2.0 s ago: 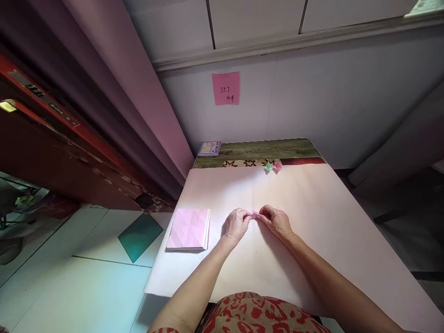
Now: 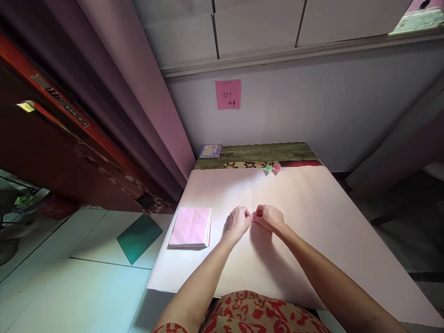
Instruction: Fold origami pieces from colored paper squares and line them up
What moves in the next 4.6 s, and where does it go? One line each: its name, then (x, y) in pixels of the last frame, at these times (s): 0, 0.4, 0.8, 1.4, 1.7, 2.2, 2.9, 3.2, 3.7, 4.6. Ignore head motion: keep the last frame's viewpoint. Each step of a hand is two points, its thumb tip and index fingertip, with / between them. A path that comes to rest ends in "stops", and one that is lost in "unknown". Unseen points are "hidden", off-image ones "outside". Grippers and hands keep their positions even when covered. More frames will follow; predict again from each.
pink origami piece: (253, 217) (253, 221) (253, 215) (257, 214) (260, 206) (261, 200) (256, 203) (258, 204) (256, 210) (259, 203)
left hand: (247, 218)/(250, 219) (253, 222)/(251, 218) (256, 216)/(253, 218) (255, 207)/(255, 213) (253, 201)/(253, 203) (261, 206)/(257, 205) (258, 201)/(260, 207) (259, 203)/(259, 209) (263, 211)/(258, 202) (268, 205)/(267, 206)
right hand: (256, 217)/(258, 218) (258, 222)/(259, 220) (255, 216)/(258, 218) (260, 207)/(260, 214) (264, 204)/(264, 209) (265, 200)/(264, 204) (260, 205)/(260, 206) (263, 203)/(261, 202) (259, 207)/(258, 212) (268, 208)/(264, 206)

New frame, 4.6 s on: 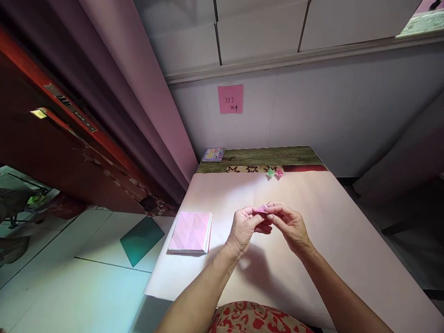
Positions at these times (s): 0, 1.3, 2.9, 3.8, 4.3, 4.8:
pink origami piece: (260, 211) (262, 214) (247, 229) stops
left hand: (269, 213)/(268, 214) (267, 218)/(266, 215) (235, 217)/(236, 219) (243, 224)/(244, 228) (239, 224)/(241, 226) (242, 222)/(244, 226)
right hand: (269, 216)/(265, 214) (267, 216)/(262, 214) (276, 222)/(275, 227) (254, 226)/(254, 226) (260, 227)/(259, 229) (261, 229)/(259, 232)

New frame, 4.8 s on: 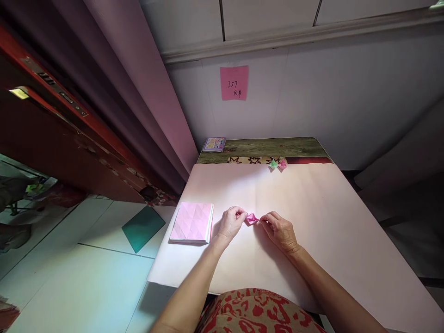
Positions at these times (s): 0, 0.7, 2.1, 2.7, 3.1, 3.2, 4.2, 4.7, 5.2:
pink origami piece: (252, 219) (294, 167) (263, 166) stops
left hand: (244, 213)/(245, 217) (241, 214)/(243, 217) (240, 214)/(242, 217) (240, 214)/(242, 217) (241, 216)/(244, 216) (244, 220)/(245, 217) (199, 238)/(202, 238) (193, 235)/(196, 239) (200, 239)/(202, 234)
right hand: (263, 221)/(261, 223) (300, 171)/(300, 173) (266, 166)/(267, 169) (271, 190)/(272, 199) (267, 213)/(270, 220) (266, 216)/(269, 221) (269, 219)/(272, 223) stops

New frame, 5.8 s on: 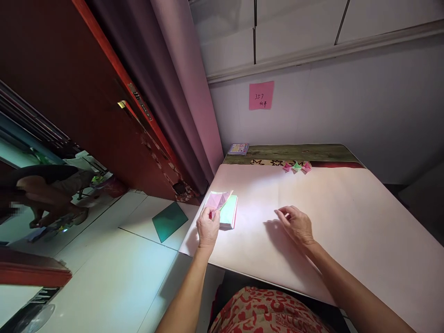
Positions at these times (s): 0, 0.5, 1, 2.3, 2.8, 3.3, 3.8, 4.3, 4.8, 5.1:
pink paper square: (218, 201) (220, 206) (216, 202) (202, 213) (204, 208) stops
yellow-green paper square: hidden (235, 203) (229, 208) (220, 208) (218, 205) (269, 211) (276, 218) (279, 217) (283, 225) (279, 219)
left hand: (216, 211)/(216, 214) (226, 217)/(225, 220) (216, 214)/(218, 214) (226, 222)/(223, 211) (210, 208)/(213, 205) (269, 225)/(274, 223) (266, 231)/(272, 219) (278, 234)/(281, 235) (261, 228)/(275, 223) (265, 228)/(269, 228)
right hand: (276, 211)/(279, 216) (229, 209)/(232, 218) (232, 214)/(235, 218) (229, 213)/(236, 218) (231, 212)/(235, 220) (290, 217)/(300, 197) (297, 226)/(291, 224) (300, 231)/(289, 223) (304, 231)/(292, 228) (298, 227)/(293, 220)

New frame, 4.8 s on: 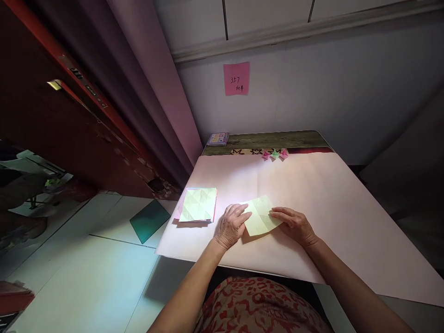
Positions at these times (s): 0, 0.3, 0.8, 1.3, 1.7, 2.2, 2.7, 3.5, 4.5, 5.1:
yellow-green paper square: (261, 215) (258, 209) (253, 207) (259, 198) (268, 184) (249, 186) (254, 188) (258, 186) (261, 198) (268, 202)
left hand: (240, 221)/(253, 214) (244, 220)/(248, 219) (243, 213)/(238, 198) (245, 210)/(240, 195) (266, 190)/(268, 196) (253, 184)/(250, 186) (260, 190)/(261, 192) (260, 191)/(258, 192) (262, 195)/(253, 183) (265, 196)/(261, 201)
right hand: (280, 218)/(269, 216) (275, 215)/(271, 209) (260, 206)/(268, 197) (265, 195)/(269, 194) (273, 186)/(276, 177) (274, 184)/(274, 175) (267, 197)/(265, 195) (264, 197)/(264, 201) (268, 191)/(264, 187) (271, 187)/(269, 189)

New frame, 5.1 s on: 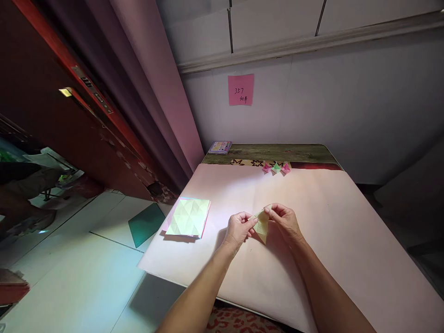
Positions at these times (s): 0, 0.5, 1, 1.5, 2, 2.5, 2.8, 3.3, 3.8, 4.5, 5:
yellow-green paper square: (262, 225) (257, 214) (261, 217) (261, 218) (263, 221) (264, 221) (266, 224) (267, 228) (257, 209) stops
left hand: (259, 218)/(255, 222) (252, 212)/(251, 216) (255, 212)/(256, 218) (255, 213)/(255, 218) (258, 213)/(258, 218) (258, 220)/(259, 220) (259, 229)/(267, 219) (258, 230)/(262, 224) (263, 216)/(264, 223) (259, 209)/(259, 211) (258, 212)/(257, 212)
right hand: (266, 209)/(265, 209) (275, 207)/(267, 207) (266, 209)/(266, 208) (264, 209)/(263, 208) (259, 221)/(258, 208) (257, 221)/(259, 213) (257, 223)/(259, 213) (258, 222)/(260, 217) (261, 215)/(257, 210) (263, 208)/(263, 201) (261, 212)/(261, 205)

